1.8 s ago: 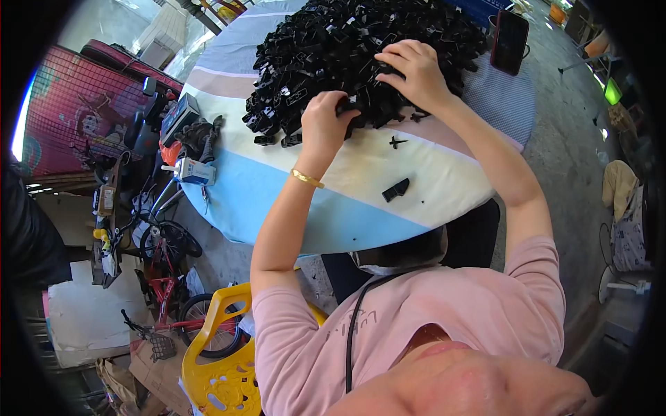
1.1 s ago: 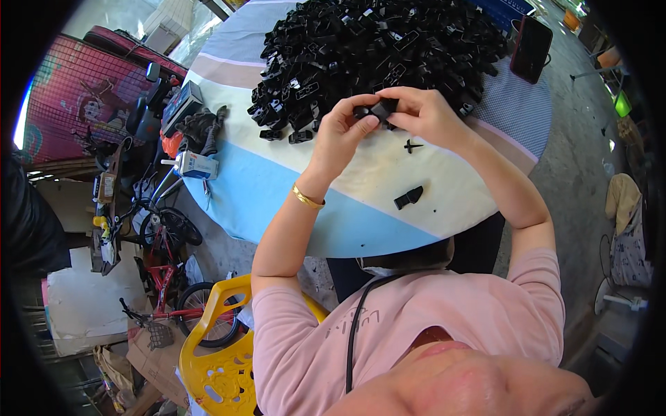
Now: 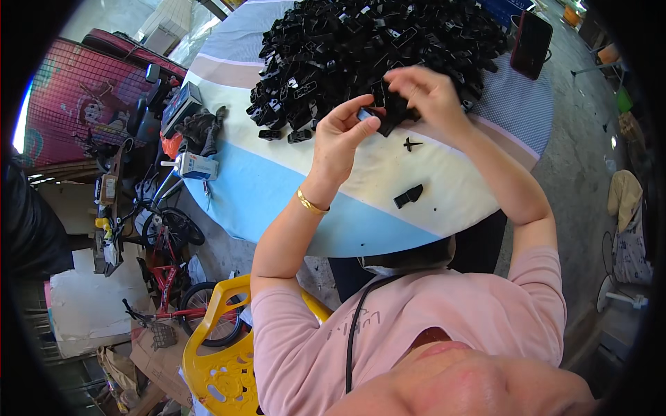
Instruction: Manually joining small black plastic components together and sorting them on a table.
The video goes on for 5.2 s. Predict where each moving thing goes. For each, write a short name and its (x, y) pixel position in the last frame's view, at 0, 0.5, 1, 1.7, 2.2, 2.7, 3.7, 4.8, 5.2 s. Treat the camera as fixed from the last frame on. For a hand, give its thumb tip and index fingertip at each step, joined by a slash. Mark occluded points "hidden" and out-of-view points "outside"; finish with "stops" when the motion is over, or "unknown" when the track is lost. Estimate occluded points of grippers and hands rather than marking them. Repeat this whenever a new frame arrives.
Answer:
black plastic clip: (376, 120) (411, 179) stops
black plastic clip: hidden hidden (370, 106) (368, 113) (374, 111) (388, 142) (388, 176) stops
black plastic clip: hidden hidden hidden hidden hidden hidden (373, 104) (356, 107) (369, 147)
left hand: (374, 120)/(368, 96) (375, 119)/(374, 110) (359, 104)/(361, 99) (361, 118)/(372, 116) (373, 118)/(378, 113) (392, 154)/(392, 135) (357, 106)/(362, 100) (352, 105)/(349, 91) (393, 153)/(389, 144)
right hand: (398, 84)/(390, 75) (396, 78)/(379, 62) (382, 111)/(362, 90) (386, 115)/(376, 96) (384, 117)/(374, 96) (397, 81)/(387, 77) (394, 107)/(381, 92) (367, 118)/(361, 103) (412, 38)/(405, 21)

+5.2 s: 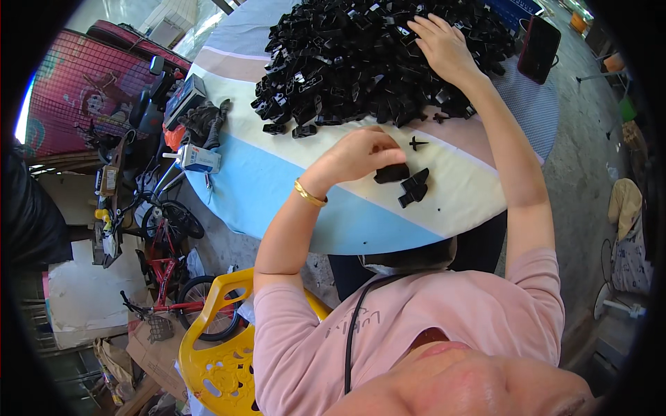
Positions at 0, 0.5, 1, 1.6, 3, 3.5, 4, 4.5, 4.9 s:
black plastic clip: (372, 146) (386, 200) stops
black plastic clip: hidden (404, 103) (386, 119) (375, 105) (395, 166) stops
black plastic clip: hidden hidden hidden hidden (398, 70) (379, 92) (373, 94) (359, 101) (388, 127)
left hand: (396, 152)/(392, 143) (371, 123)/(372, 103) (387, 135)/(379, 115) (381, 125)/(369, 96) (384, 115)/(385, 105) (370, 98)/(375, 91) (374, 107)/(370, 90) (366, 101)/(363, 87) (408, 151)/(404, 140)
right hand: (417, 38)/(410, 20) (414, 108)/(404, 95) (400, 124)/(389, 108) (380, 107)/(378, 90) (409, 76)/(400, 70) (392, 92)/(382, 86) (393, 90)/(383, 82) (377, 101)/(367, 90) (412, 45)/(423, 43)

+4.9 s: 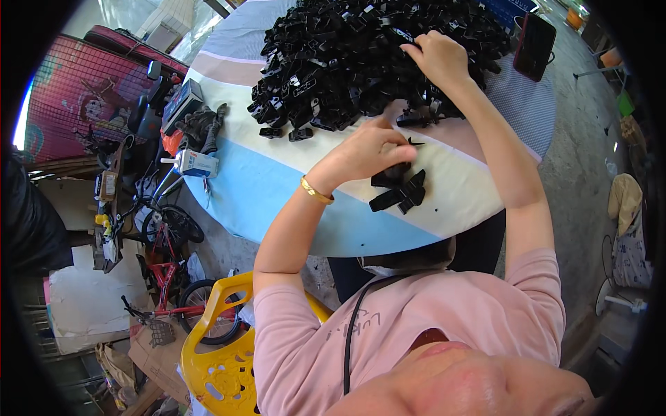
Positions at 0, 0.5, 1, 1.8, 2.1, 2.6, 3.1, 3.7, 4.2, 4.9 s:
black plastic clip: (386, 129) (420, 164) (420, 164) (420, 164) (420, 164) (420, 164) (420, 164) (420, 164) (420, 164) hidden
black plastic clip: hidden (409, 56) (370, 94) (359, 101) (375, 143) (390, 152) (390, 152) (390, 152) hidden hidden
black plastic clip: hidden hidden hidden hidden hidden (420, 71) (378, 101) (371, 99) (397, 147) (398, 160)
left hand: (407, 152)/(403, 141) (397, 118)/(388, 109) (362, 101)/(358, 91) (358, 101)/(346, 81) (383, 140)/(382, 116) (382, 118)/(381, 109) (378, 111)/(373, 97) (383, 112)/(367, 84) (391, 148)/(392, 135) (367, 121)/(370, 110)
right hand: (410, 46)/(421, 44) (401, 65)/(401, 46) (379, 104)/(379, 88) (370, 112)/(364, 91) (419, 44)/(422, 30) (422, 73)/(416, 57) (387, 110)/(374, 79) (375, 103)/(372, 79) (403, 80)/(401, 64) (398, 94)/(402, 73)

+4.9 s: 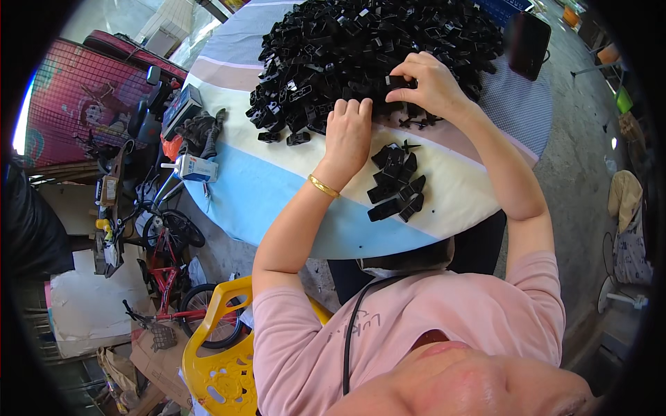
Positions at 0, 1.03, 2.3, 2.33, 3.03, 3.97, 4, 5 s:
black plastic clip: (399, 81) (365, 96) (370, 112) (368, 113) (360, 165) (353, 167) stops
black plastic clip: hidden hidden hidden hidden hidden (382, 94) (379, 96) (356, 110)
left hand: (364, 124)/(367, 113) (363, 109)/(359, 93) (372, 116)/(367, 97) (373, 117)/(369, 98) (380, 149)/(375, 137) (368, 103)/(381, 100) (369, 105)/(382, 101) (370, 111)/(369, 95)
right hand: (393, 96)/(397, 76) (375, 106)/(369, 84) (404, 57)/(406, 38) (405, 57)/(407, 35) (419, 71)/(415, 63) (387, 105)/(382, 79) (384, 108)/(380, 83) (384, 86)/(381, 61)

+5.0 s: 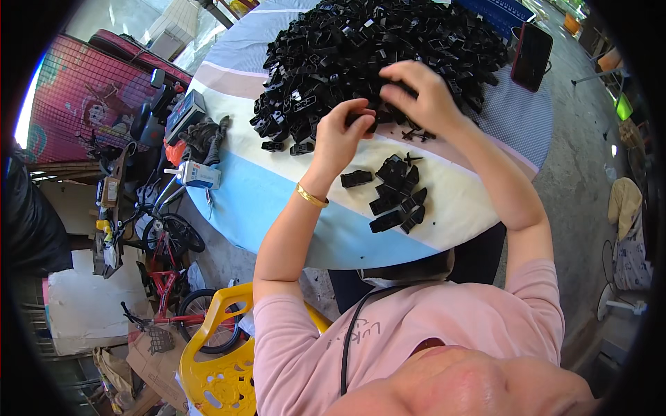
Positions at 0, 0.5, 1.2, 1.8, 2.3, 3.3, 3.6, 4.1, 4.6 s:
black plastic clip: (360, 122) (372, 174) stops
black plastic clip: hidden hidden (372, 114) (374, 108) (376, 103) (397, 160) (398, 177) stops
left hand: (373, 123)/(372, 107) (379, 122)/(377, 113) (380, 123)/(371, 109) (370, 115)/(371, 96) (360, 107)/(363, 91) (404, 167)/(403, 147) (358, 121)/(354, 112) (386, 80)/(383, 71) (383, 84)/(371, 80)
right hand: (388, 98)/(386, 73) (388, 78)/(389, 64) (390, 79)/(396, 64) (386, 95)/(380, 94) (385, 96)/(383, 100) (419, 83)/(420, 72) (418, 92)/(418, 83) (417, 92)/(421, 81) (396, 85)/(393, 72)

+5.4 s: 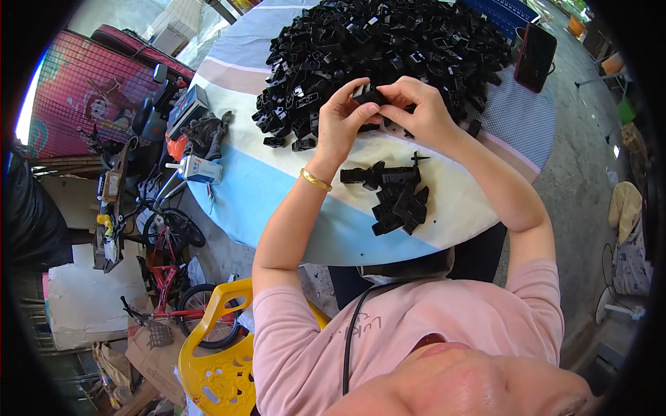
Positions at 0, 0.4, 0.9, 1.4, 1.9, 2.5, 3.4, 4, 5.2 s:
black plastic clip: (369, 98) (363, 103) (392, 153) stops
black plastic clip: hidden hidden hidden (368, 111) (371, 98) (366, 116) (401, 161) stops
black plastic clip: hidden hidden hidden hidden hidden hidden (382, 79) (371, 104) (366, 104)
left hand: (378, 107)/(368, 84) (371, 103)/(369, 90) (376, 131)/(372, 121) (380, 120)/(372, 106) (369, 107)/(361, 89) (375, 130)/(370, 96) (363, 108)/(368, 102) (359, 100)/(370, 96) (377, 115)/(376, 96)
right hand: (383, 108)/(381, 93) (383, 99)/(382, 78) (409, 70)/(413, 63) (410, 63)/(411, 54) (384, 107)/(376, 84) (386, 84)/(382, 66) (392, 89)/(385, 68) (386, 111)/(376, 96) (448, 50)/(458, 46)

